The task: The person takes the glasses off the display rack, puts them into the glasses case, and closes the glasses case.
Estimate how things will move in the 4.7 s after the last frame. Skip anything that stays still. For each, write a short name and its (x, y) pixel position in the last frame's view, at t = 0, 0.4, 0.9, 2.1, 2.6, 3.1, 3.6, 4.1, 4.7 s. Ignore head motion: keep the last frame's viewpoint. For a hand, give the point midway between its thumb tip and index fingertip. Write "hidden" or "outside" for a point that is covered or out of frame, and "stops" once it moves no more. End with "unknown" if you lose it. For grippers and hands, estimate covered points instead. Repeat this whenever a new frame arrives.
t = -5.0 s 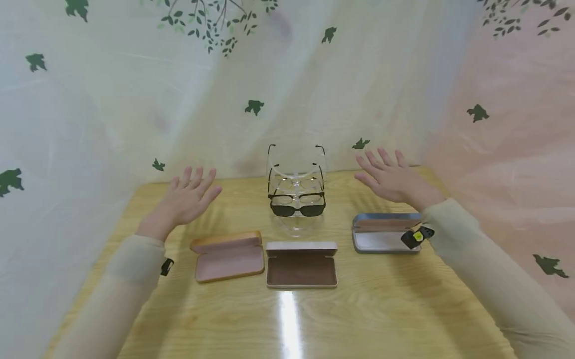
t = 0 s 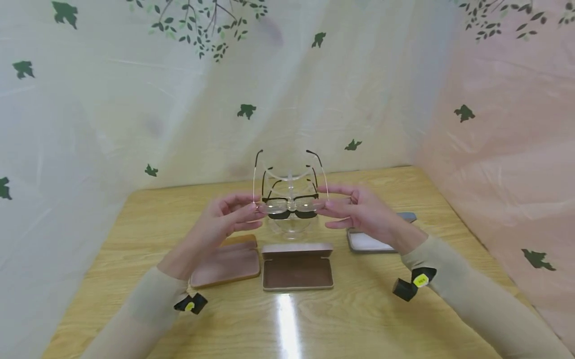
thin gold metal-framed glasses: (290, 202) (291, 225) (290, 235) (290, 233) (289, 233) (288, 232) (287, 232) (286, 233) (265, 256)
left hand: (261, 205) (259, 231) (255, 236) (260, 236) (261, 237) (260, 235) (257, 233) (254, 232) (265, 239)
right hand: (322, 197) (323, 214) (321, 224) (323, 216) (323, 214) (322, 212) (321, 210) (319, 212) (298, 251)

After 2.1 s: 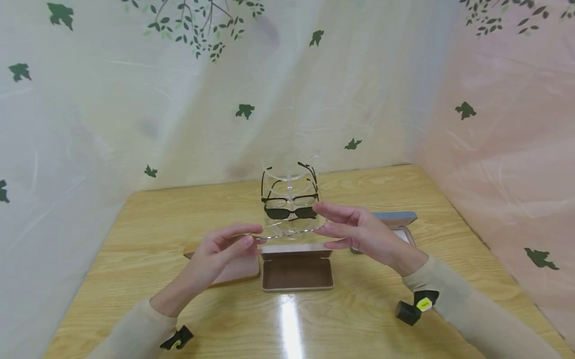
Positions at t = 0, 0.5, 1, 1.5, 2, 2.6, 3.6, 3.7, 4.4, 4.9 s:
thin gold metal-framed glasses: (287, 233) (287, 234) (286, 233) (284, 232) (284, 233) (263, 257) (283, 237) (283, 238) (286, 241) (291, 270)
left hand: (258, 237) (258, 237) (258, 235) (255, 234) (252, 232) (262, 240) (261, 241) (262, 243) (265, 244) (269, 275)
right hand: (321, 216) (322, 214) (320, 212) (319, 210) (318, 212) (296, 251) (313, 228) (313, 228) (316, 233) (319, 260)

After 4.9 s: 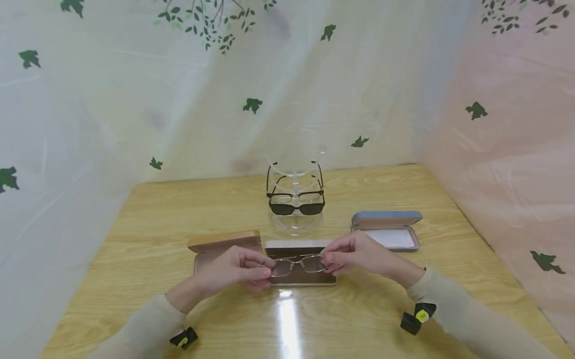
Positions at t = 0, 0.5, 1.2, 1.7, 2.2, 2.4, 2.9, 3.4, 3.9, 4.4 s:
left hand: (273, 270) (277, 274) (278, 268) (275, 268) (270, 265) (265, 261) (266, 256) (269, 253) (272, 244) (276, 243)
right hand: (324, 257) (326, 262) (330, 264) (331, 263) (335, 259) (339, 252) (337, 244) (334, 241) (334, 236) (334, 237)

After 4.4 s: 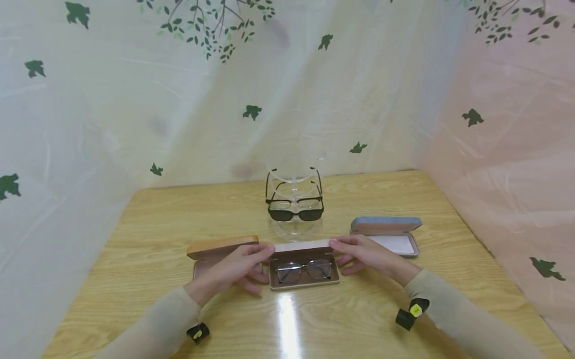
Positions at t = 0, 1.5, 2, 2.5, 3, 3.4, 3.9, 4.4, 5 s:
left hand: (274, 248) (273, 254) (273, 259) (274, 262) (273, 270) (273, 270) (274, 269) (272, 259) (267, 204)
right hand: (333, 242) (332, 247) (333, 249) (333, 252) (332, 260) (332, 261) (331, 261) (336, 244) (334, 197)

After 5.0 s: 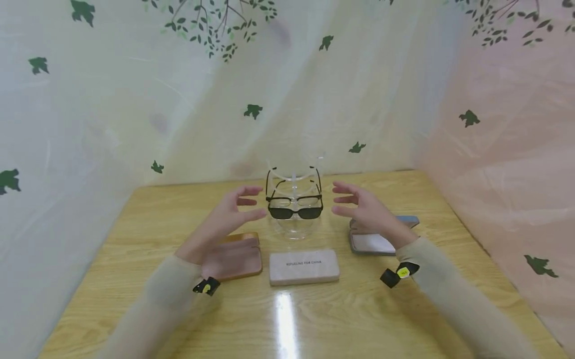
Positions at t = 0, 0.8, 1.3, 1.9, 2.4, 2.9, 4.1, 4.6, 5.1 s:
black half-rim glasses: (294, 199) (294, 199) (294, 199) (295, 199) (294, 199) (296, 196) (295, 232) (295, 244) (294, 243)
left hand: (267, 201) (266, 195) (270, 201) (271, 203) (271, 200) (270, 195) (263, 235) (263, 250) (264, 243)
right hand: (333, 195) (326, 192) (324, 192) (324, 193) (323, 191) (323, 192) (323, 230) (326, 237) (324, 237)

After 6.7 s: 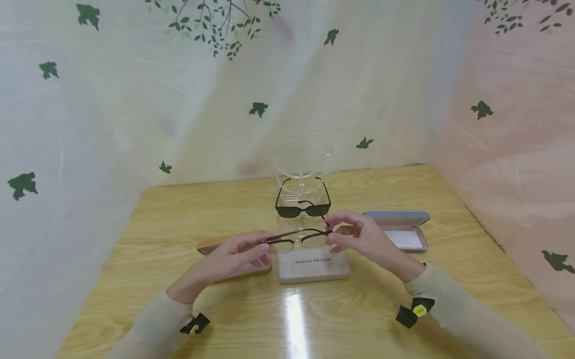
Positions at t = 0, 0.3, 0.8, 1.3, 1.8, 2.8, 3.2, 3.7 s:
black half-rim glasses: (297, 239) (298, 240) (300, 243) (301, 244) (303, 246) (293, 245) (275, 247) (249, 257)
left hand: (274, 243) (274, 245) (277, 247) (277, 247) (278, 251) (265, 250) (249, 250) (224, 260)
right hand: (328, 231) (326, 226) (326, 228) (326, 234) (327, 242) (320, 239) (301, 241) (277, 248)

